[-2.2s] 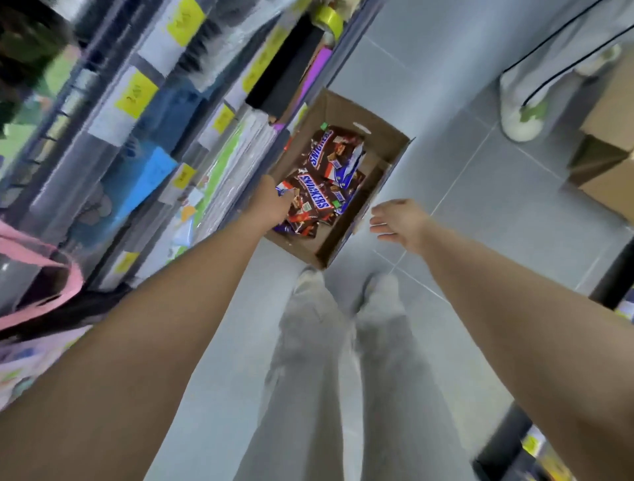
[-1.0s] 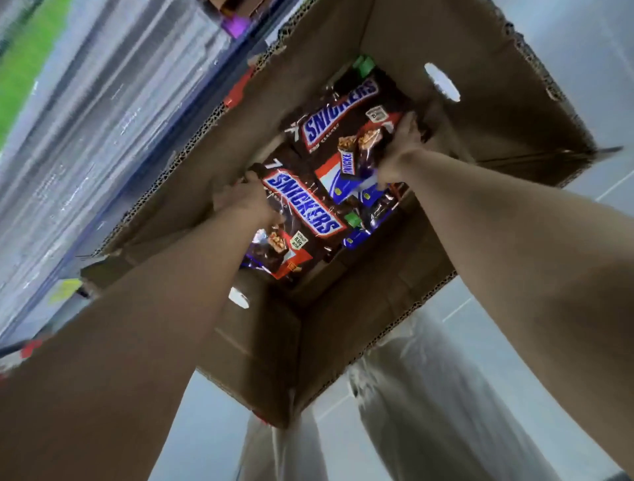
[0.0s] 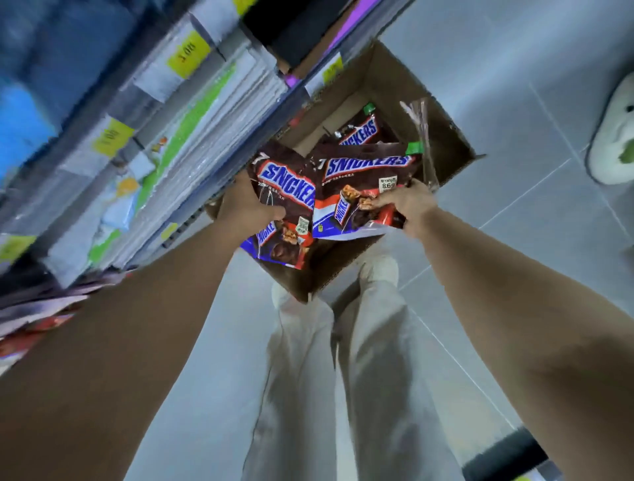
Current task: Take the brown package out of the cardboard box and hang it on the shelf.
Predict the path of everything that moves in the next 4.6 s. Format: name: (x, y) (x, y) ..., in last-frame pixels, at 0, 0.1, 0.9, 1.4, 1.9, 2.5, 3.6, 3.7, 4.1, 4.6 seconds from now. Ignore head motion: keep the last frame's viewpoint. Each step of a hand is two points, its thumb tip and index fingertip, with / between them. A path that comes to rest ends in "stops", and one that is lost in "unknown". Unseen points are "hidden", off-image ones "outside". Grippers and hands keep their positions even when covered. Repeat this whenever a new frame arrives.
brown Snickers bag: (281, 205) (268, 210) hidden hidden hidden hidden outside outside outside outside
brown Snickers bag: (365, 188) (364, 190) hidden hidden hidden hidden outside outside outside outside
left hand: (286, 210)/(259, 173) (272, 221)/(246, 184) unknown

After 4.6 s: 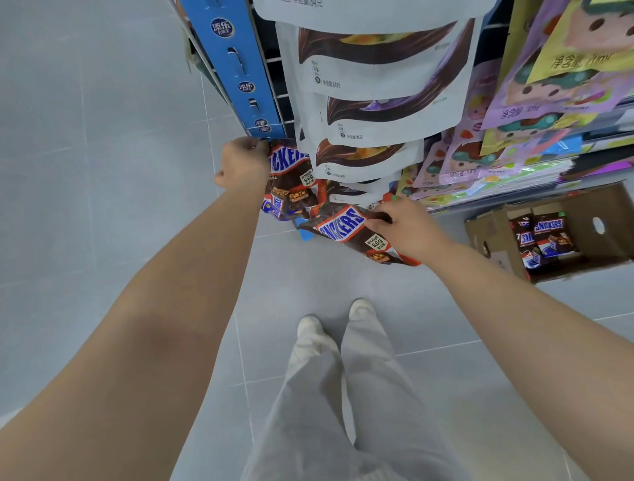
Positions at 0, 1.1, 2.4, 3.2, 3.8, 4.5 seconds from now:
brown Snickers bag: (287, 178) (289, 177) (261, 214) hidden hidden hidden
brown Snickers bag: (355, 233) (334, 226) (308, 213) (270, 173) (275, 165) (271, 165)
left hand: (259, 137)/(263, 140) (259, 142)/(267, 155) (276, 165)/(274, 159) (242, 106)/(244, 96) (253, 103)/(249, 120) (226, 108)/(220, 107)
right hand: (365, 217)/(365, 215) (341, 211)/(347, 215) (326, 187)/(330, 186) (313, 153)/(307, 174) (320, 136)/(315, 168) (310, 129)/(314, 143)

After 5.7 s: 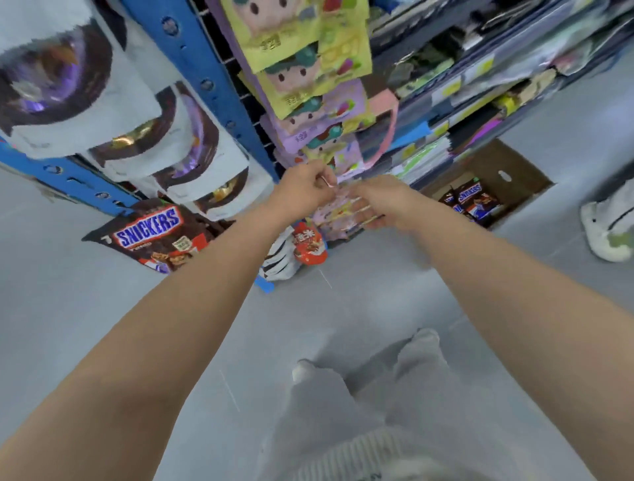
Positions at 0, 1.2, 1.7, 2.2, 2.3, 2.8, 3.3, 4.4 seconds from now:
brown Snickers bag: hidden (466, 209) (466, 209) (466, 209) (468, 210) (457, 215) (456, 215) (537, 103)
brown Snickers bag: hidden (485, 187) (485, 187) (484, 186) (483, 187) (475, 197) (472, 203) (573, 98)
left hand: (330, 191)/(334, 187) (471, 162)/(469, 164) unknown
right hand: (346, 190)/(347, 198) (520, 173)/(513, 176) unknown

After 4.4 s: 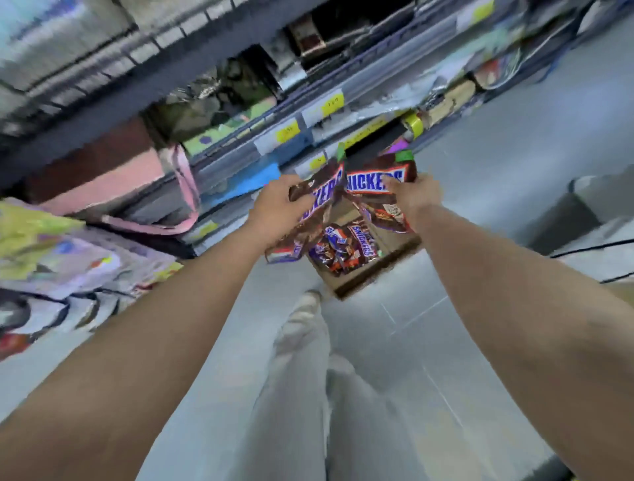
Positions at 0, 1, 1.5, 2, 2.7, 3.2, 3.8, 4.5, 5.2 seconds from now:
brown Snickers bag: (307, 213) hidden outside outside outside outside outside hidden hidden
brown Snickers bag: (378, 193) outside outside outside outside outside outside outside outside
left hand: (313, 194)/(314, 188) outside outside outside outside outside outside outside outside
right hand: (381, 172)/(387, 183) outside outside outside outside outside outside outside outside

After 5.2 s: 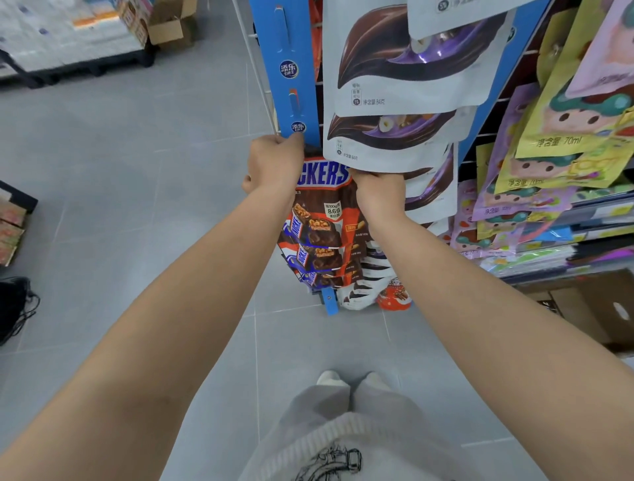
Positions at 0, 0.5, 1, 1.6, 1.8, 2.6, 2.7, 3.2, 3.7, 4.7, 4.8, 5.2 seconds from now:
brown Snickers bag: (319, 196) (315, 204) (321, 207) (304, 202) stops
brown Snickers bag: hidden hidden hidden hidden hidden (548, 309) (548, 309) (548, 309) (530, 314) outside outside outside
brown Snickers bag: hidden hidden hidden hidden (546, 319) (546, 319) (546, 319) (546, 319) (546, 318) outside outside outside
left hand: (296, 131)/(298, 152) (289, 149)/(287, 160) (319, 178)/(316, 178) (601, 269)/(599, 270) outside (587, 288)/(584, 288) (572, 293)/(568, 295) (526, 304)/(518, 300) (510, 314)/(497, 303) (633, 282)/outside outside outside
right hand: (354, 161)/(357, 157) (351, 166)/(351, 169) (356, 192)/(365, 216) (619, 301)/(627, 330) outside (633, 325)/(623, 329) (609, 327)/(601, 331) (554, 328)/(554, 335) (543, 323)/(541, 330) outside outside outside

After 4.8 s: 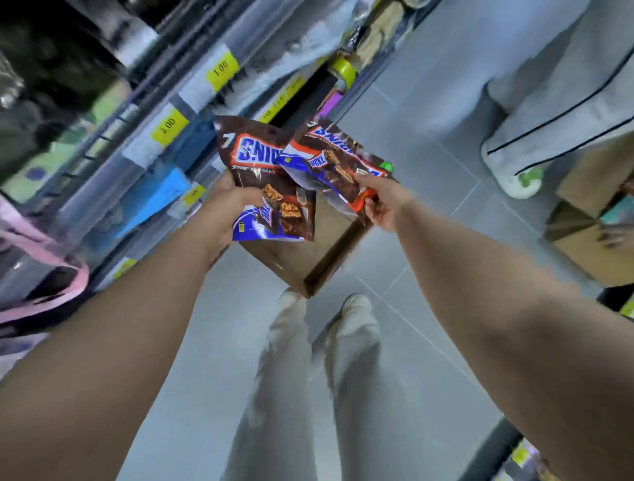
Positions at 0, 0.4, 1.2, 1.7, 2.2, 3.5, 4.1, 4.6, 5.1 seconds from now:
brown Snickers bag: (335, 166) (344, 220) hidden hidden hidden hidden hidden hidden hidden
left hand: (261, 206)/(261, 179) (74, 454)/(69, 365) unknown
right hand: (352, 177)/(365, 186) (334, 203)/(357, 203) unknown

